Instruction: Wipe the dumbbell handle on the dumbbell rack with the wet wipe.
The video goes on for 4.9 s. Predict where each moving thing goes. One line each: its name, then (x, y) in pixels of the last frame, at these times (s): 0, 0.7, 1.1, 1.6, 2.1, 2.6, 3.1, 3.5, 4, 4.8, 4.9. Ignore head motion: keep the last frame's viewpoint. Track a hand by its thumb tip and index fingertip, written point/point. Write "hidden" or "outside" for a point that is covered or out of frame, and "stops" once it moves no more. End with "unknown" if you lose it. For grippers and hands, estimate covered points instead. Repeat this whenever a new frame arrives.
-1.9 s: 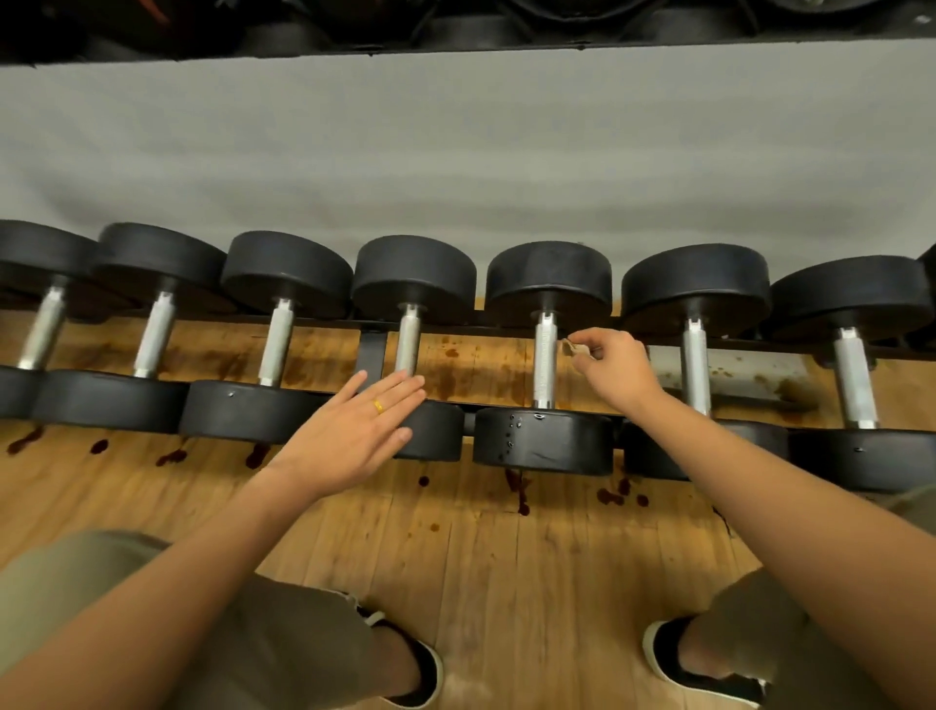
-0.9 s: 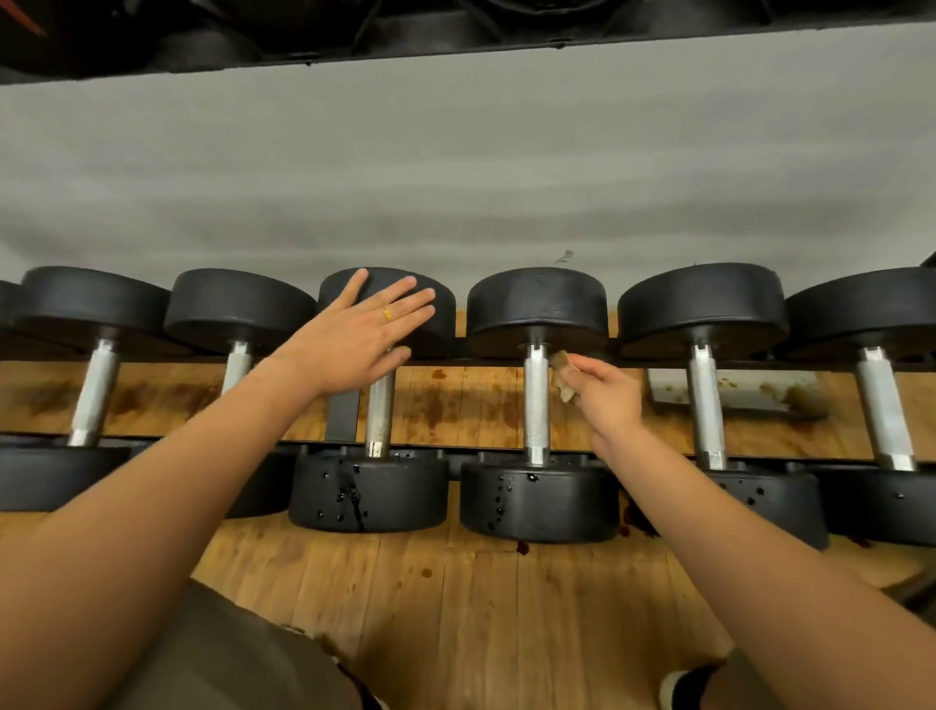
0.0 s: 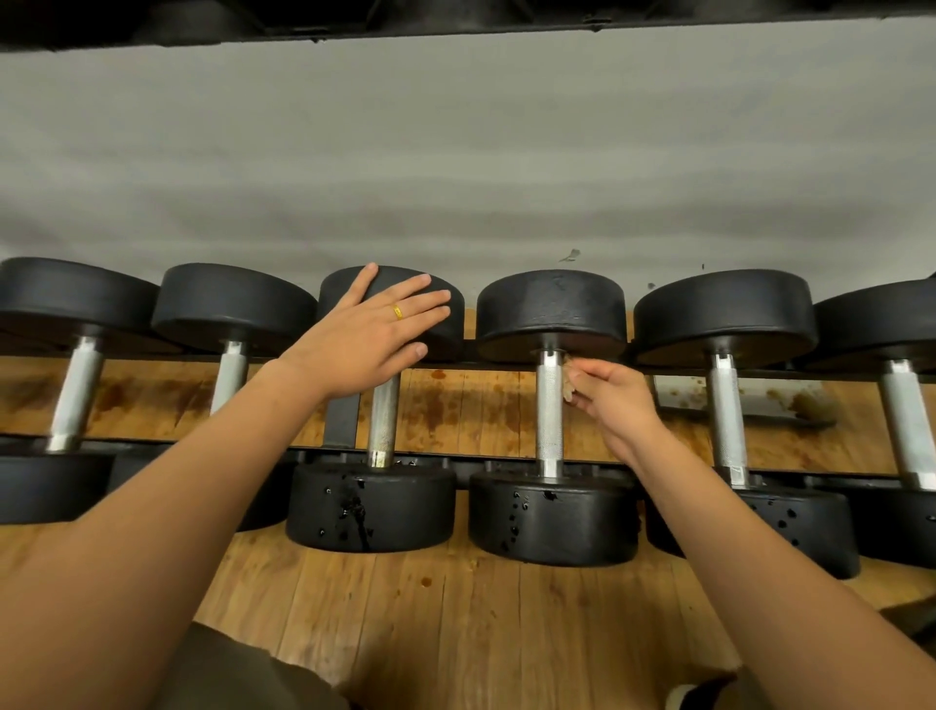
small stained wet wipe: (567, 385) (570, 398) (571, 417) (572, 446) (578, 374) (571, 419) (571, 449) (572, 465) (563, 373) (563, 457) (562, 425)
right hand: (569, 374)/(564, 363) (565, 385)/(560, 374) (566, 405)/(562, 394) (568, 432)/(565, 419) (585, 369)/(581, 358) (566, 404)/(561, 399) (563, 439)/(563, 435) (563, 457)/(561, 451) (562, 367)/(563, 355) (555, 449)/(553, 441) (556, 428)/(556, 419)

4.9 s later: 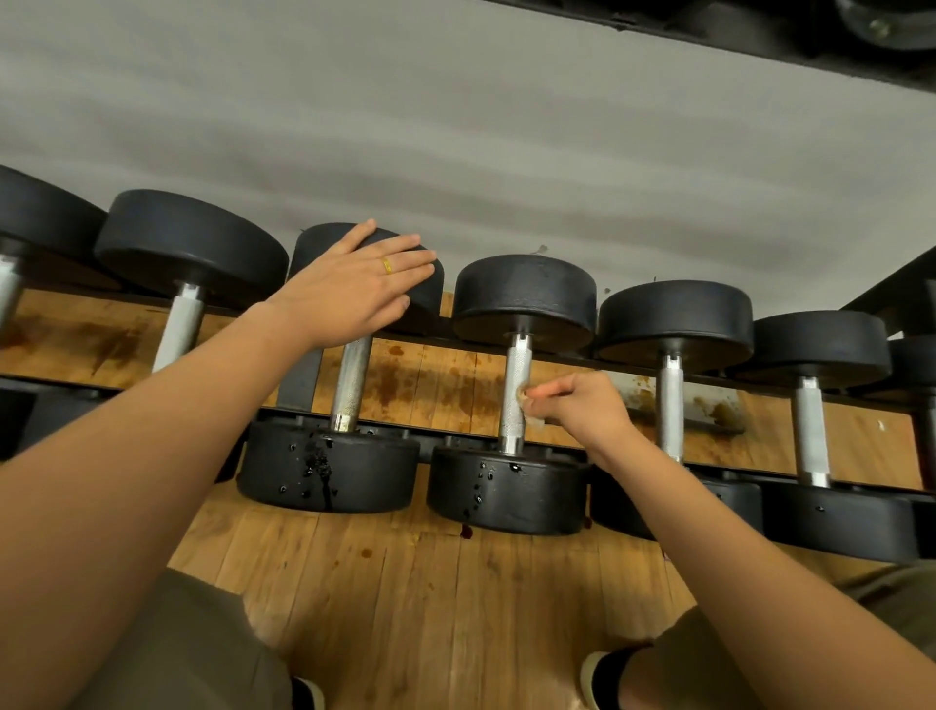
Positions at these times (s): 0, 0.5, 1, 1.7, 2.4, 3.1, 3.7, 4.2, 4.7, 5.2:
small stained wet wipe: (528, 405) (534, 356) (521, 401) (515, 443) (497, 359) (491, 405) (492, 432) (497, 435) (492, 435) (488, 435)
right hand: (522, 408)/(523, 399) (532, 360)/(534, 345) (522, 408)/(520, 400) (517, 443)/(515, 433) (556, 381)/(504, 354) (562, 417)/(496, 405) (562, 437)/(495, 436) (570, 431)/(498, 429) (521, 382)/(482, 351) (537, 419)/(481, 406)

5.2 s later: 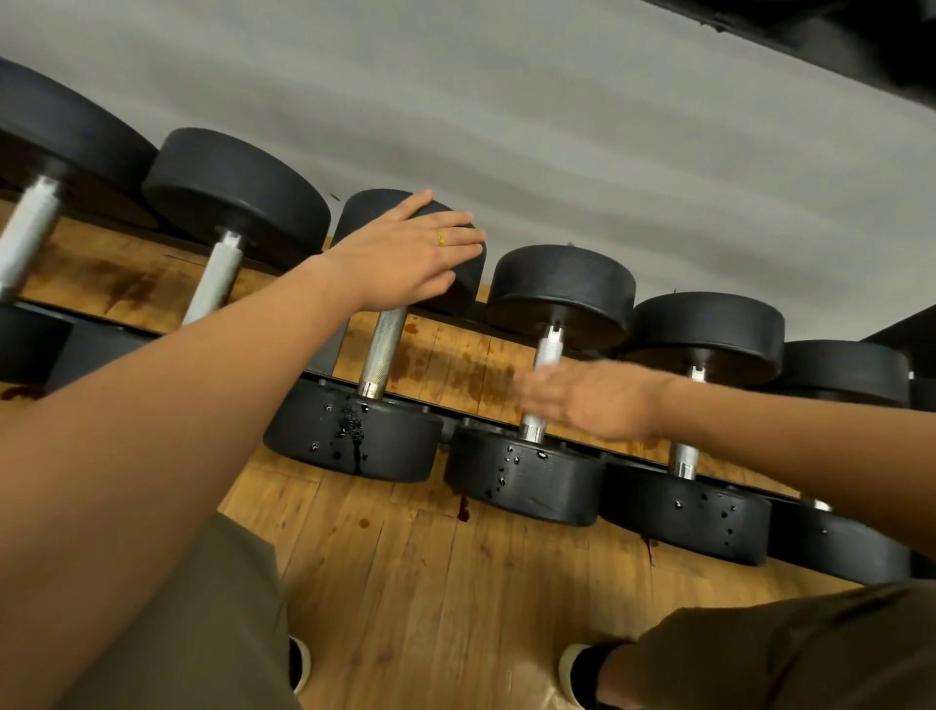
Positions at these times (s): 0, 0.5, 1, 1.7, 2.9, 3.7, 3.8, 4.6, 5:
small stained wet wipe: (513, 421) (509, 420) (516, 404) (507, 427) (417, 324) (415, 321) (413, 326) (404, 358) (416, 317)
left hand: (453, 270)/(481, 240) (453, 270)/(482, 241) (454, 271)/(481, 239) (453, 271)/(480, 240) (364, 220)/(377, 172) (292, 210)/(301, 170) stops
right hand: (562, 412)/(509, 392) (562, 435)/(509, 427) (572, 411)/(514, 403) (560, 432)/(508, 426) (424, 320)/(433, 311) (418, 307)/(419, 298) (417, 312)/(419, 301) (407, 343)/(405, 333) (416, 306)/(420, 296)

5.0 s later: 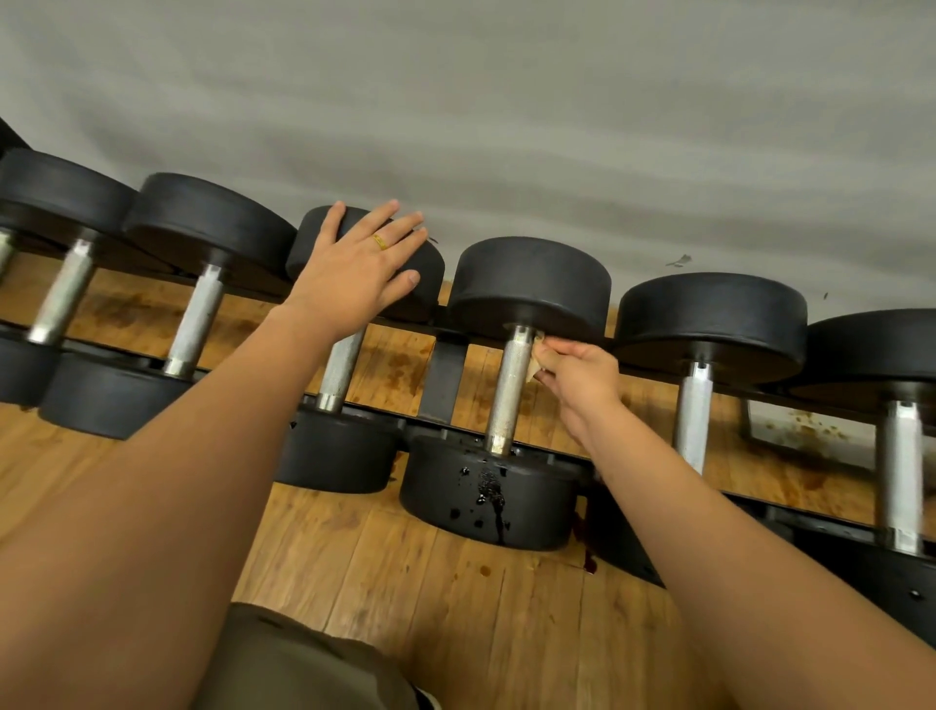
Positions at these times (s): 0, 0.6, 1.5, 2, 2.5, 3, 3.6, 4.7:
small stained wet wipe: (537, 362) (524, 415) (526, 356) (525, 375) (516, 422) (515, 435) (513, 348) (515, 429)
right hand: (536, 350)/(539, 339) (522, 404)/(523, 393) (530, 344)/(528, 338) (528, 363)/(523, 356) (513, 415)/(512, 413) (512, 452)/(513, 436) (521, 340)/(522, 332) (517, 426)/(517, 427)

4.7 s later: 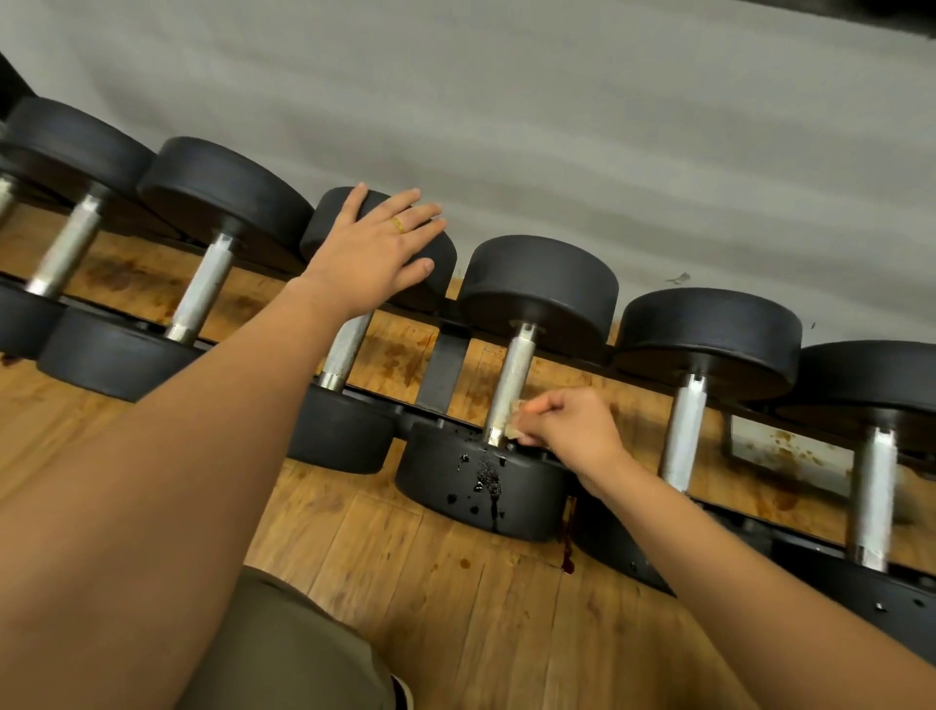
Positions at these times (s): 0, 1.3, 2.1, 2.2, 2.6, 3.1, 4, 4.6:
small stained wet wipe: (513, 423) (524, 345) (501, 434) (509, 394) (499, 347) (495, 351) hidden hidden
right hand: (515, 421)/(516, 421) (522, 332)/(520, 330) (499, 429)/(494, 422) (513, 393)/(502, 386) (555, 371)/(499, 342) (547, 392)/(492, 353) (524, 423)/(470, 407) (525, 407)/(472, 402)

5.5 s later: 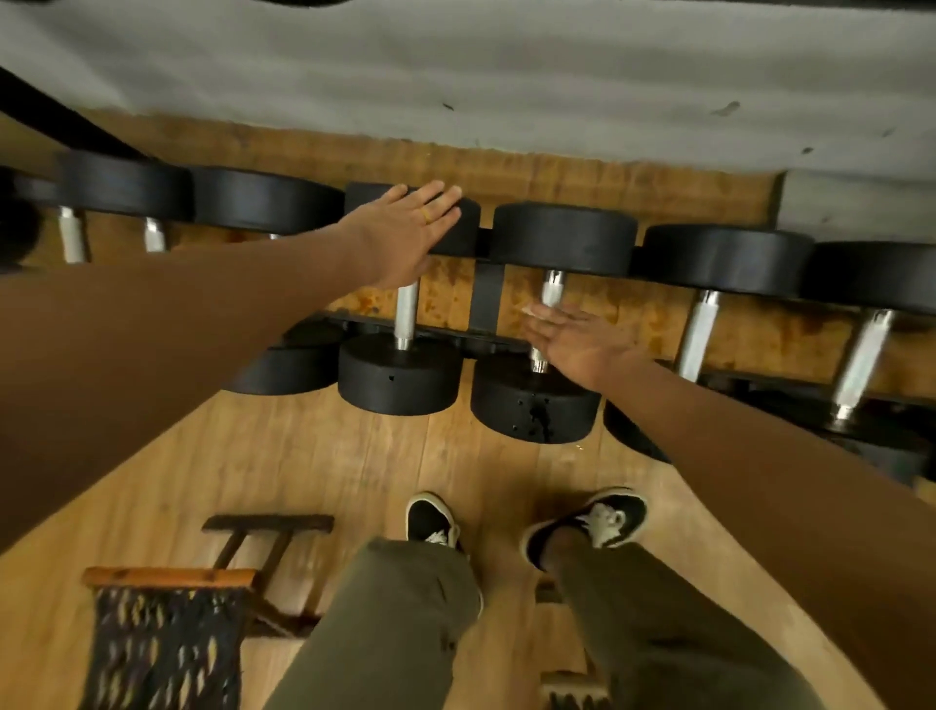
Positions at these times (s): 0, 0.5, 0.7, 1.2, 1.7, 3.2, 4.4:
small stained wet wipe: hidden hidden (471, 319) (420, 290) (426, 287) (428, 272) (430, 273)
left hand: (434, 252)/(457, 196) (318, 314)/(355, 256) (248, 315)/(285, 256) (233, 241)/(276, 206) (262, 253)/(280, 203) (290, 246)/(305, 202) (291, 245)/(308, 202)
right hand: (560, 348)/(519, 317) (529, 338)/(511, 323) (473, 320)/(469, 306) (428, 291)/(423, 281) (423, 290)/(433, 278) (432, 269)/(424, 265) (429, 278)/(427, 272)

